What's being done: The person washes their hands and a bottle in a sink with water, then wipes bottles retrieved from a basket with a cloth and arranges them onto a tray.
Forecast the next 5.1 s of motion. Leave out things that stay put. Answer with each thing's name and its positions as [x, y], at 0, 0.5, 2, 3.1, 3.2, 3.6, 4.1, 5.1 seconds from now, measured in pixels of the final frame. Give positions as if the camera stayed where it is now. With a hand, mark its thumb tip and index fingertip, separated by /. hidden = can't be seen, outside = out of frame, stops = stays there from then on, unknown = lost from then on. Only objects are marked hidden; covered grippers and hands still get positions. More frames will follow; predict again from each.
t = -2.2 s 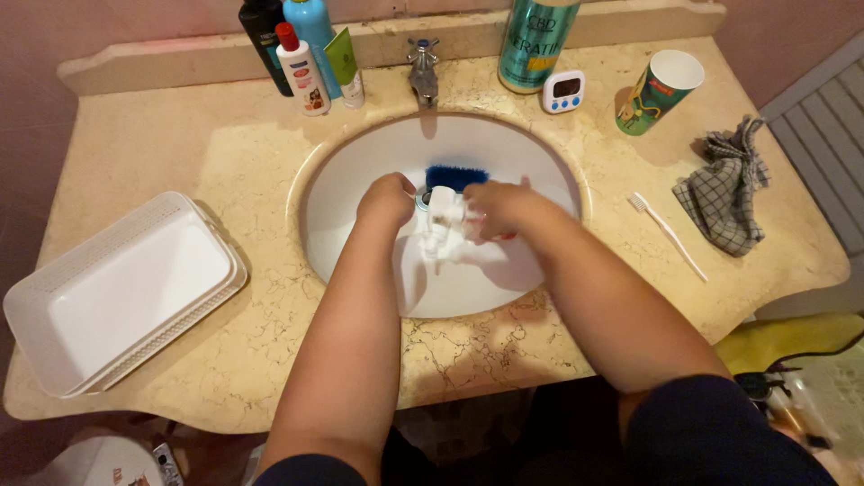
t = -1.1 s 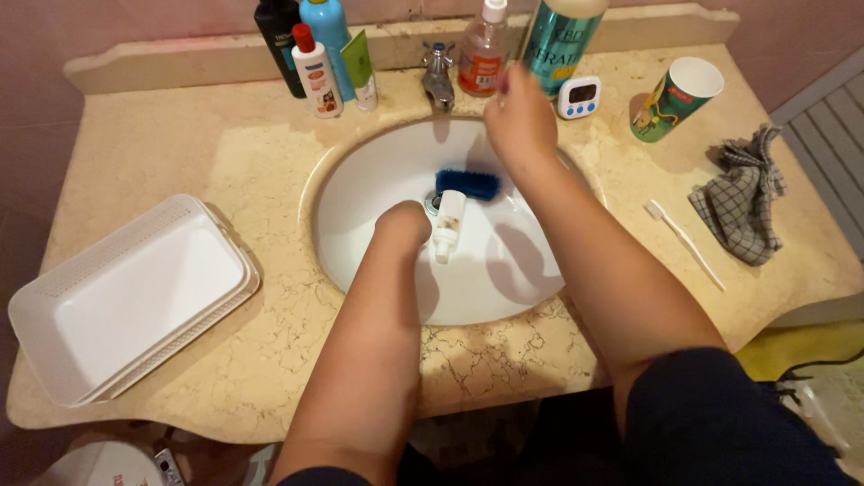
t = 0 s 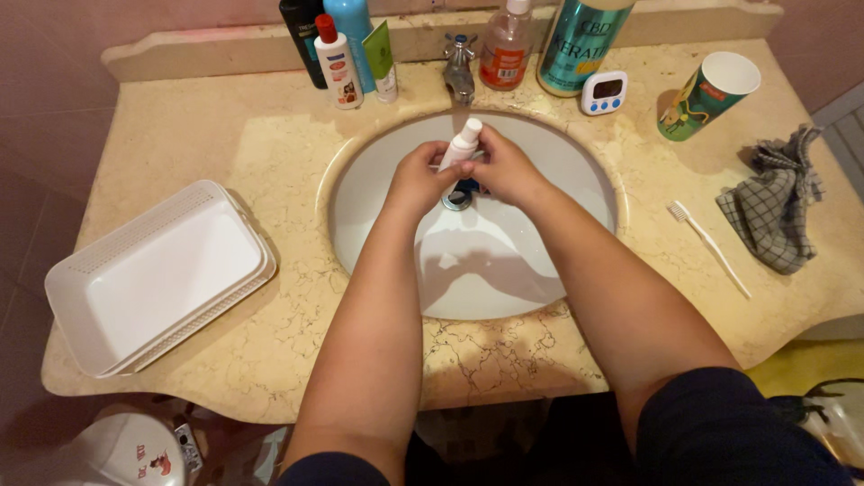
small white pump bottle: [459, 149] [425, 25] [393, 33] stops
blue scrub brush: [471, 186] [471, 186] [471, 186] [471, 186] [459, 159] [451, 131] [362, 223] [436, 219]
chrome faucet handle: [460, 47] hidden [446, 33] stops
left hand: [470, 166]/[452, 149] [426, 162]/[425, 157] [423, 156]/[421, 154] [445, 130]/[441, 130] [458, 119]/[457, 116] [383, 130]/[373, 153] [374, 127]/[366, 143] [375, 134]/[369, 150]
right hand: [459, 164]/[460, 137] [416, 18]/outside [464, 48]/[448, 32] [459, 161]/[462, 154] [457, 168]/[460, 153] [460, 152]/[463, 130] [362, 247]/[352, 202] [399, 211]/[404, 169]

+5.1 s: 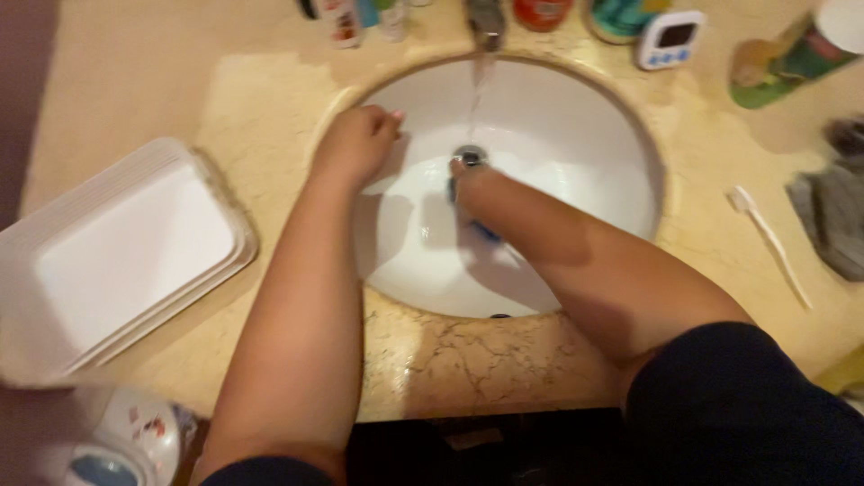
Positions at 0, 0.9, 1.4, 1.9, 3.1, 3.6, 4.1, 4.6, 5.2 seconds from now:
blue scrub brush: [473, 219] [527, 193] [538, 173] stops
left hand: [401, 115]/[392, 133] [389, 131]/[384, 144] [403, 131]/[396, 143] [427, 126]/[419, 129] [502, 89]/[496, 113] outside/[460, 4] outside [451, 68]/[443, 91] [409, 219]/[410, 202]
right hand: [428, 206]/[434, 149] [481, 163]/[488, 135] [475, 167]/[477, 158] [478, 84]/[468, 100] [534, 49]/[533, 51] [521, 2]/outside outside [503, 8]/[520, 8] [471, 181]/[467, 175]

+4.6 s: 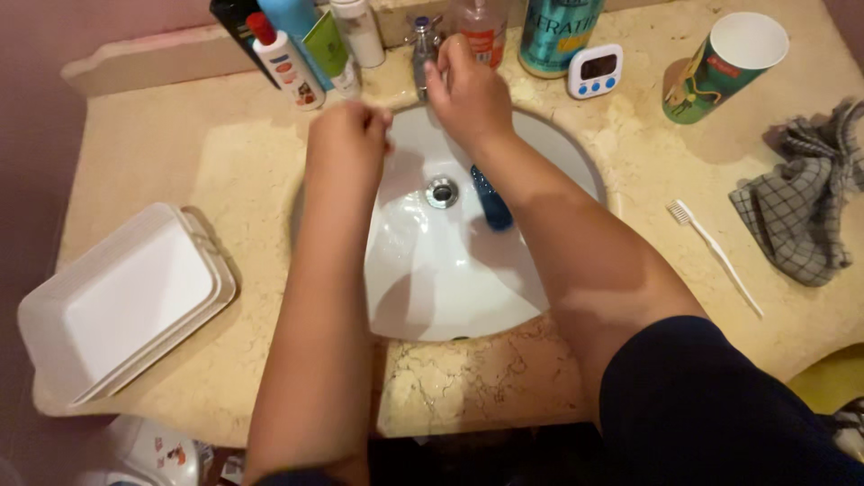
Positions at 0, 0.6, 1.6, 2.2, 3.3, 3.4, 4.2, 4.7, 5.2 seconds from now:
white digital timer with blue buttons: [594, 72] [594, 72] [616, 104] [539, 95] [555, 112] stops
white toothbrush: [717, 255] [717, 255] [717, 255] [717, 255] [717, 255] [717, 255] [717, 255] [679, 215] [621, 138]
left hand: [382, 120]/[381, 139] [381, 251]/[383, 236] [424, 253]/[405, 271] [429, 257]/[403, 274] [428, 259]/[427, 259] [414, 257]/[429, 252] [448, 475]/[433, 443] [434, 476]/[412, 446] [432, 470]/[412, 446]
right hand: [431, 68]/[446, 66] [423, 213]/[423, 208] [644, 97]/[639, 103] [560, 89]/[562, 97] [429, 266]/[432, 252] [465, 267]/[449, 236] [798, 429]/[824, 404] [749, 300]/[737, 294] [643, 180]/[672, 159]

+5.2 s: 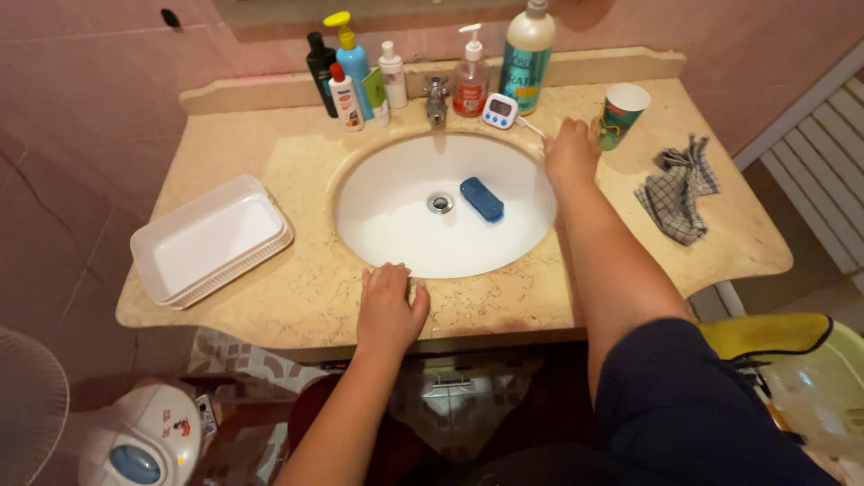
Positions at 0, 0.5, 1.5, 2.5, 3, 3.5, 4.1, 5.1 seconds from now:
white toothbrush: [536, 131] [541, 153] stops
stack of white plastic trays: [212, 240] [212, 240] [212, 240] [212, 240] [212, 240] [212, 240] [212, 240] [584, 261]
left hand: [421, 284]/[408, 272] [416, 292]/[411, 293] [416, 292]/[411, 295] [453, 303]/[442, 296] [441, 261]/[440, 212] [279, 470]/[269, 448] [337, 399]/[288, 362] [592, 320]/[594, 313]
right hand: [546, 144]/[560, 133] [483, 252]/[482, 233] [523, 276]/[534, 252] [520, 281]/[527, 251] [502, 240]/[490, 191] [662, 445]/[680, 412] [578, 464]/[588, 390] [605, 431]/[618, 399]

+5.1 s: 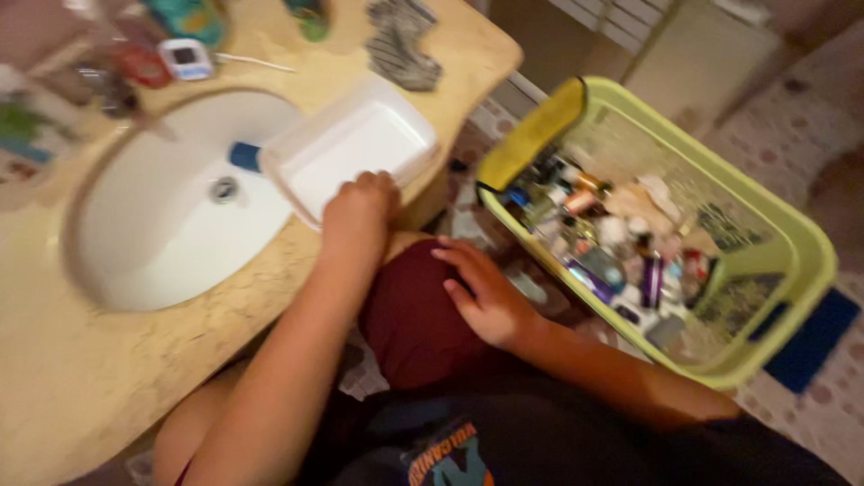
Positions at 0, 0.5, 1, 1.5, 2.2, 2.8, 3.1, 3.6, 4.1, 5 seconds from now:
stack of white plastic trays: [351, 149] [352, 140] [353, 129] stops
purple spray bottle: [652, 279] [652, 279] [652, 279] [589, 243] [457, 168] [229, 219] [273, 224] [136, 240] [102, 243] [302, 267]
gray checkered cloth: [402, 43] [402, 43] [402, 43] [402, 43] [402, 43] [425, 3] [485, 59] [352, 266] [320, 248] [306, 181]
left hand: [387, 199]/[384, 192] [393, 185]/[379, 181] [468, 201]/[478, 171] [483, 218]/[486, 202] [486, 199]/[445, 137] [269, 224]/[263, 202] [305, 221]/[311, 209] [237, 230]/[194, 216] [228, 247]/[158, 228] [319, 261]/[315, 236]
right hand: [445, 284]/[436, 252] [488, 296]/[480, 272] [531, 266]/[536, 241] [622, 254]/[633, 259] [476, 159]/[460, 138] outside outside [408, 239]/[368, 245] [362, 236]/[337, 194] [328, 229]/[297, 202]

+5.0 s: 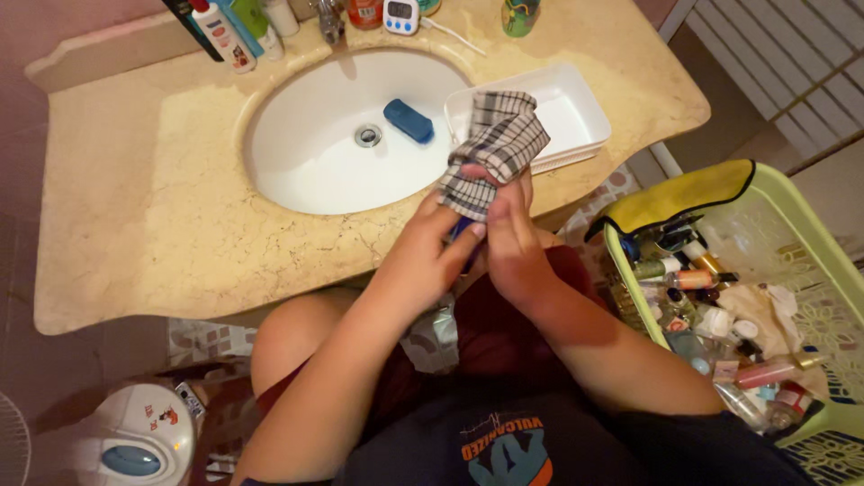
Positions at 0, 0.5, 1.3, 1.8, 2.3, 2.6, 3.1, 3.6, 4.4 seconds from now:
purple spray bottle: [463, 224] [455, 246] [428, 172] [410, 179] [423, 184] [426, 217] [427, 187] [439, 213] [439, 213]
gray checkered cloth: [491, 151] [518, 159] [536, 191] [524, 197] [532, 320] [514, 361] [514, 361] [539, 308] [450, 193]
left hand: [473, 225]/[476, 202] [451, 222]/[466, 197] [454, 216]/[419, 160] [408, 206]/[426, 182] [426, 223]/[421, 209] [416, 240]/[404, 211] [449, 212]/[428, 184] [487, 326]/[473, 276] [378, 221]/[390, 184]
right hand: [501, 201]/[476, 166] [596, 153]/[549, 126] [557, 184]/[526, 155] [559, 180]/[530, 162] [596, 170]/[515, 195] [574, 378]/[525, 312] [603, 404]/[527, 352] [609, 227]/[598, 221] [511, 251]/[499, 192]

